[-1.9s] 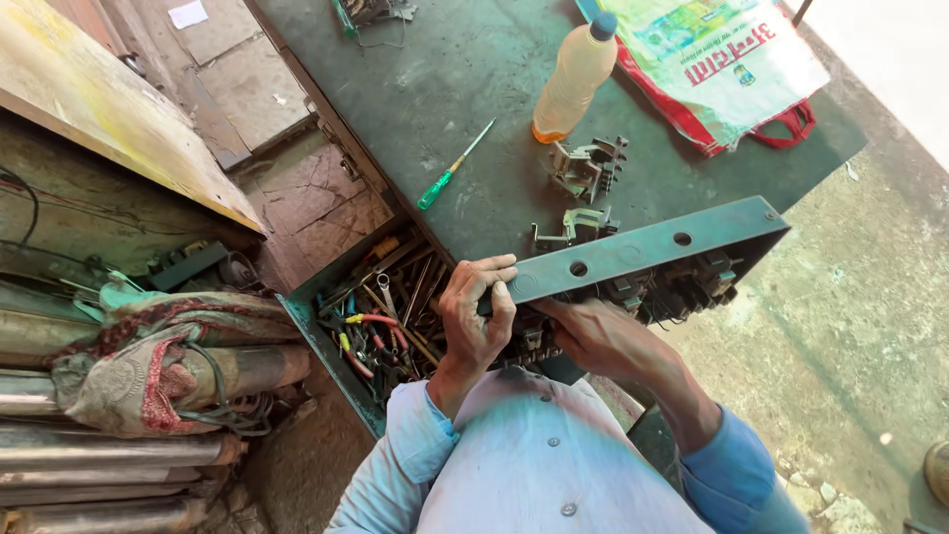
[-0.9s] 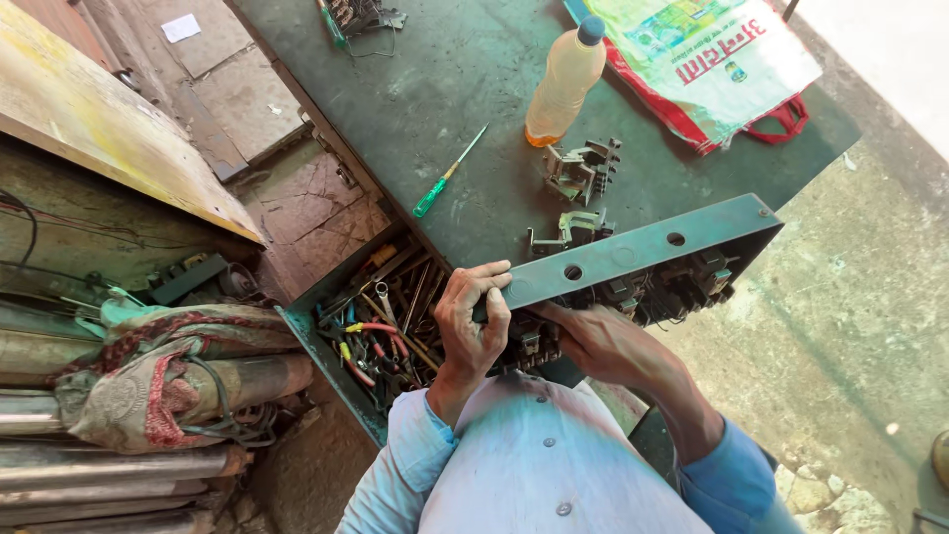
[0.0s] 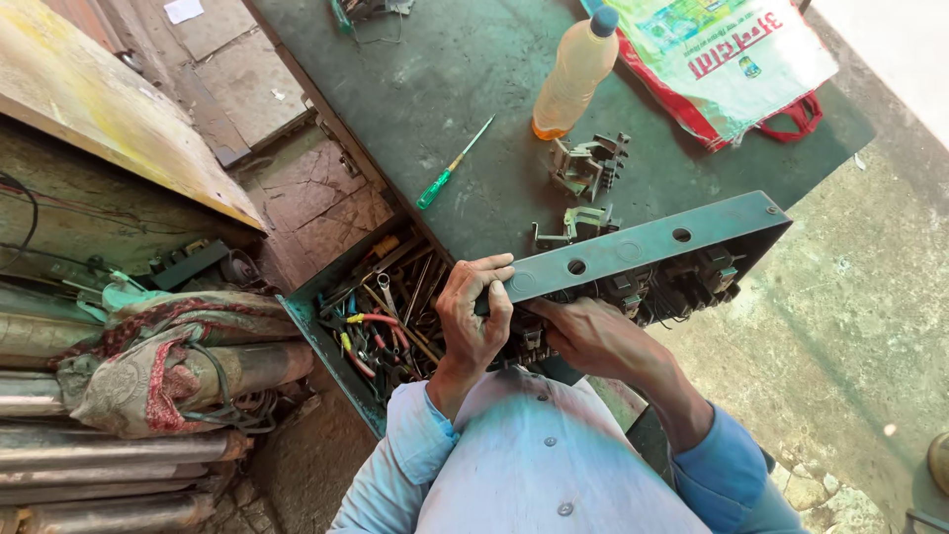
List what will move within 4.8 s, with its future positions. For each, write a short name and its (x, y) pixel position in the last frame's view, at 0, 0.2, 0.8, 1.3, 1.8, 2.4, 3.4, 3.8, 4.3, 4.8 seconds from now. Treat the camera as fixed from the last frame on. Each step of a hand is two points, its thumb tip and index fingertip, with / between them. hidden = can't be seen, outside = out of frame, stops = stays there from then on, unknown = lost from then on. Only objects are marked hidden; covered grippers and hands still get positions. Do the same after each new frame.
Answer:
right hand: (561, 341)/(530, 309) (562, 335)/(530, 297) (591, 349)/(554, 299) (550, 338)/(532, 299) (532, 339)/(526, 301) (539, 346)/(528, 297) (535, 351)/(529, 308) (536, 353)/(527, 306) (537, 357)/(527, 307) (524, 342)/(521, 301)

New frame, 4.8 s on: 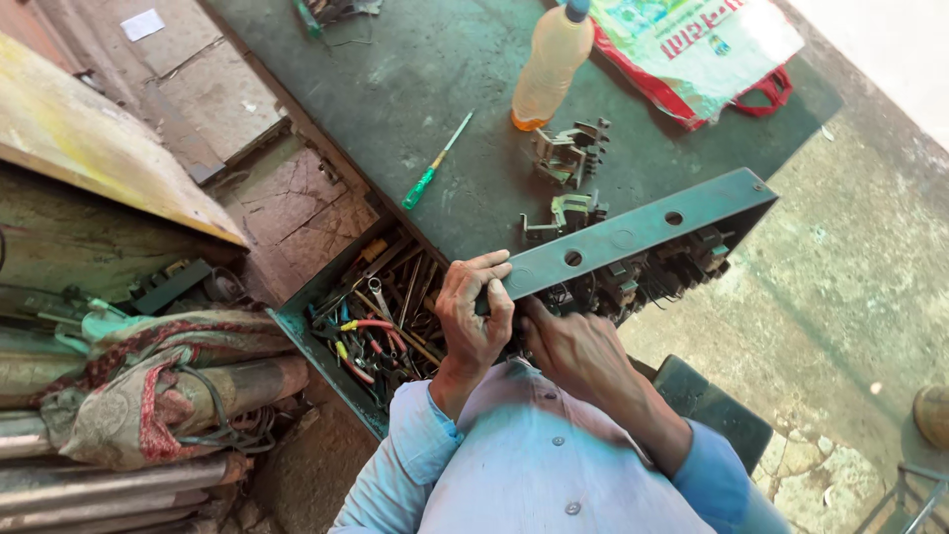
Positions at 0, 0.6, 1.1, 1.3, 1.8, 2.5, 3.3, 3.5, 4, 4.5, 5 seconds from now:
grey metal electrical starter panel box: (623, 267) (622, 270) (623, 264) (625, 267) (620, 259) (623, 262) (620, 267) (630, 272) (639, 262) stops
left hand: (496, 280)/(504, 268) (496, 280)/(504, 269) (497, 280)/(504, 267) (498, 279)/(506, 266) (493, 276)/(503, 263) (498, 278)/(505, 266) (502, 279)/(503, 271) (549, 284)/(523, 268) (617, 272)/(576, 228) (630, 273)/(582, 226) (628, 272)/(579, 225)
right hand: (531, 335)/(524, 294) (542, 356)/(532, 302) (533, 342)/(526, 302) (550, 352)/(538, 296) (539, 341)/(534, 290) (546, 343)/(536, 298) (618, 360)/(604, 311) (646, 330)/(639, 285) (642, 317)/(627, 256) (670, 310)/(636, 250) (669, 328)/(642, 273)

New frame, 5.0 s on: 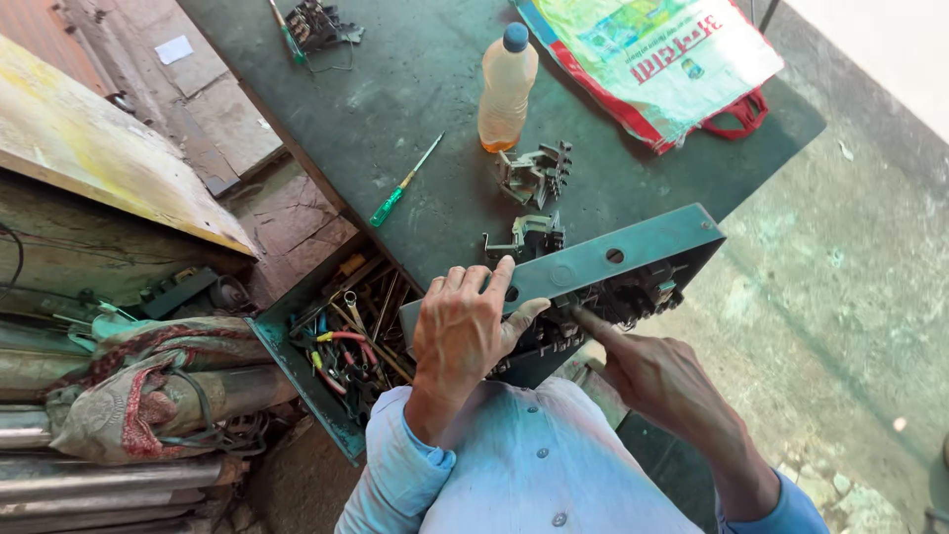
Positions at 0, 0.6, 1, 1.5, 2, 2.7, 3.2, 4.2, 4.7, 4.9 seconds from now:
grey metal electrical starter panel box: (564, 295) (554, 296) (579, 311) (583, 313) (571, 301) (563, 297) (554, 295) stops
left hand: (545, 305)/(504, 257) (539, 312)/(499, 266) (559, 322)/(514, 271) (564, 324)/(517, 276) (555, 314)/(509, 267) (547, 309)/(503, 263) (538, 302)/(496, 262) (562, 284)/(519, 246) stops
right hand: (608, 360)/(582, 303) (578, 351)/(568, 298) (590, 341)/(567, 294) (583, 345)/(571, 312) (576, 346)/(568, 293) (571, 342)/(563, 288) (566, 330)/(557, 294) (563, 327)/(562, 306) (567, 332)/(558, 295) (569, 334)/(563, 307)

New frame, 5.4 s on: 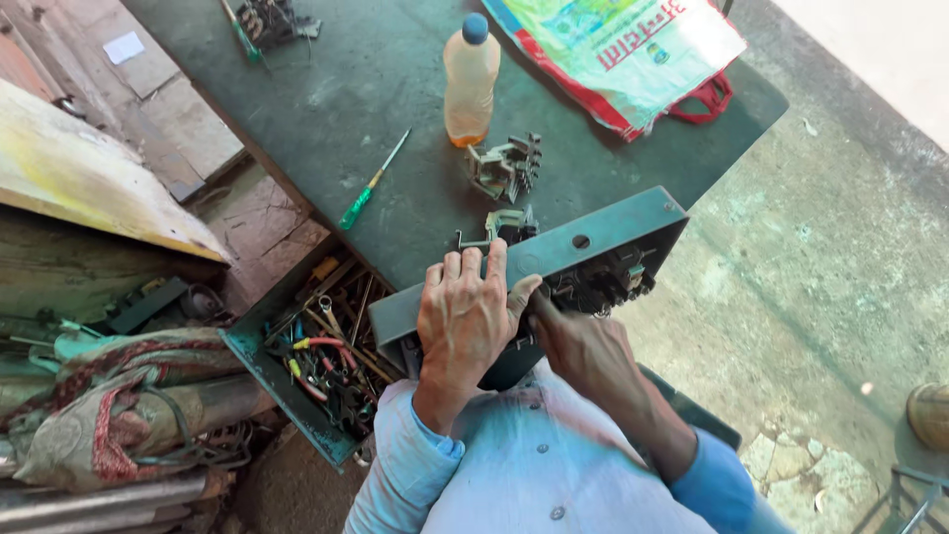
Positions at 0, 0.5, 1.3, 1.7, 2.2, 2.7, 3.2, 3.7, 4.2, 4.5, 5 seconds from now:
grey metal electrical starter panel box: (531, 288) (535, 293) (533, 292) (534, 299) (547, 287) (551, 288) (550, 287) (547, 286) (551, 294) stops
left hand: (539, 277)/(497, 241) (540, 282)/(498, 243) (538, 280)/(496, 243) (576, 286)/(528, 243) (634, 244)/(590, 210) (631, 246)/(592, 212) (632, 248)/(592, 211) (628, 248)/(588, 216) stops
right hand: (541, 331)/(535, 295) (544, 327)/(536, 288) (631, 341)/(621, 317) (630, 291)/(627, 250) (641, 293)/(628, 256) (655, 283)/(634, 260) (649, 276)/(620, 259) (655, 278)/(616, 252) (654, 277)/(616, 253) (663, 282)/(618, 251) (653, 290)/(623, 251)

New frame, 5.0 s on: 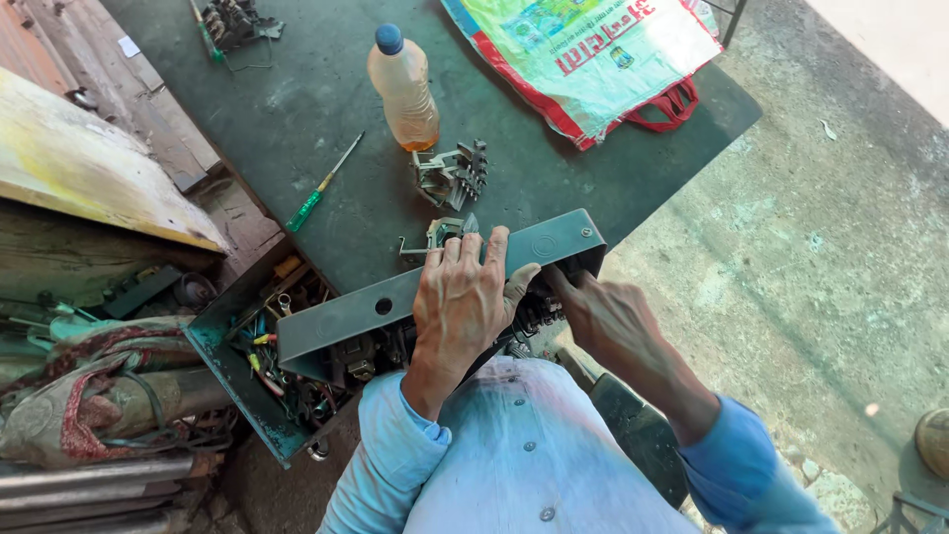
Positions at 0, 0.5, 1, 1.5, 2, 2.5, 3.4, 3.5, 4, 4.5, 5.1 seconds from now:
right hand: (583, 301)/(551, 261) (583, 309)/(550, 262) (583, 322)/(553, 274) (575, 308)/(549, 269) (576, 318)/(552, 266) (589, 323)/(554, 268) (582, 313)/(554, 265) (584, 317)/(557, 267) (590, 325)/(556, 264) (577, 315)/(547, 265) (596, 362)/(590, 322)

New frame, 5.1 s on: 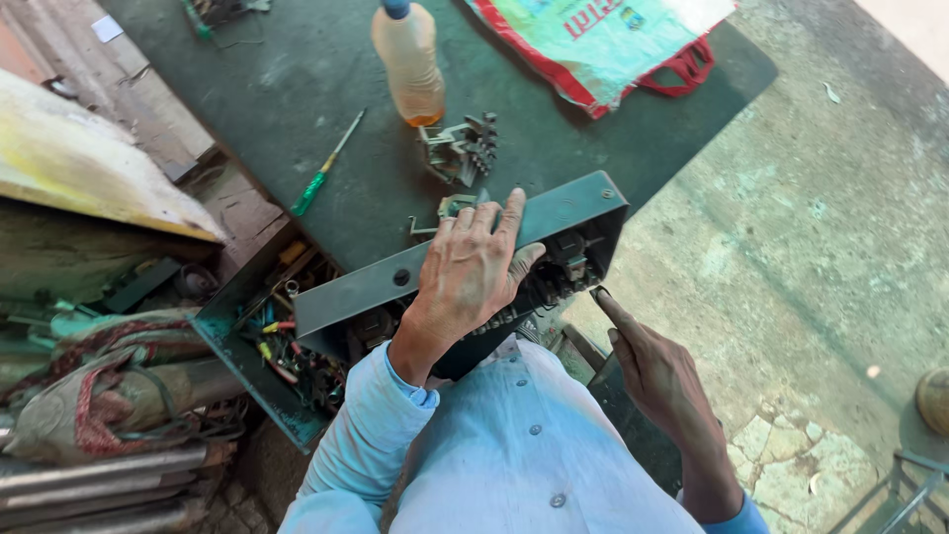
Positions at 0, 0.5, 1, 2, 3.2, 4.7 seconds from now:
grey metal electrical starter panel box: (466, 282) (495, 282) (456, 292) (443, 278) (436, 272) (434, 276)
left hand: (540, 247)/(516, 187) (478, 292)/(460, 225) (413, 311)/(418, 246) (402, 307)/(396, 249) (395, 299)/(389, 242) (398, 304)/(388, 246)
right hand: (613, 333)/(605, 294) (575, 349)/(554, 306) (450, 397)/(445, 354) (428, 371)/(430, 332) (432, 376)/(434, 332) (415, 385)/(421, 345)

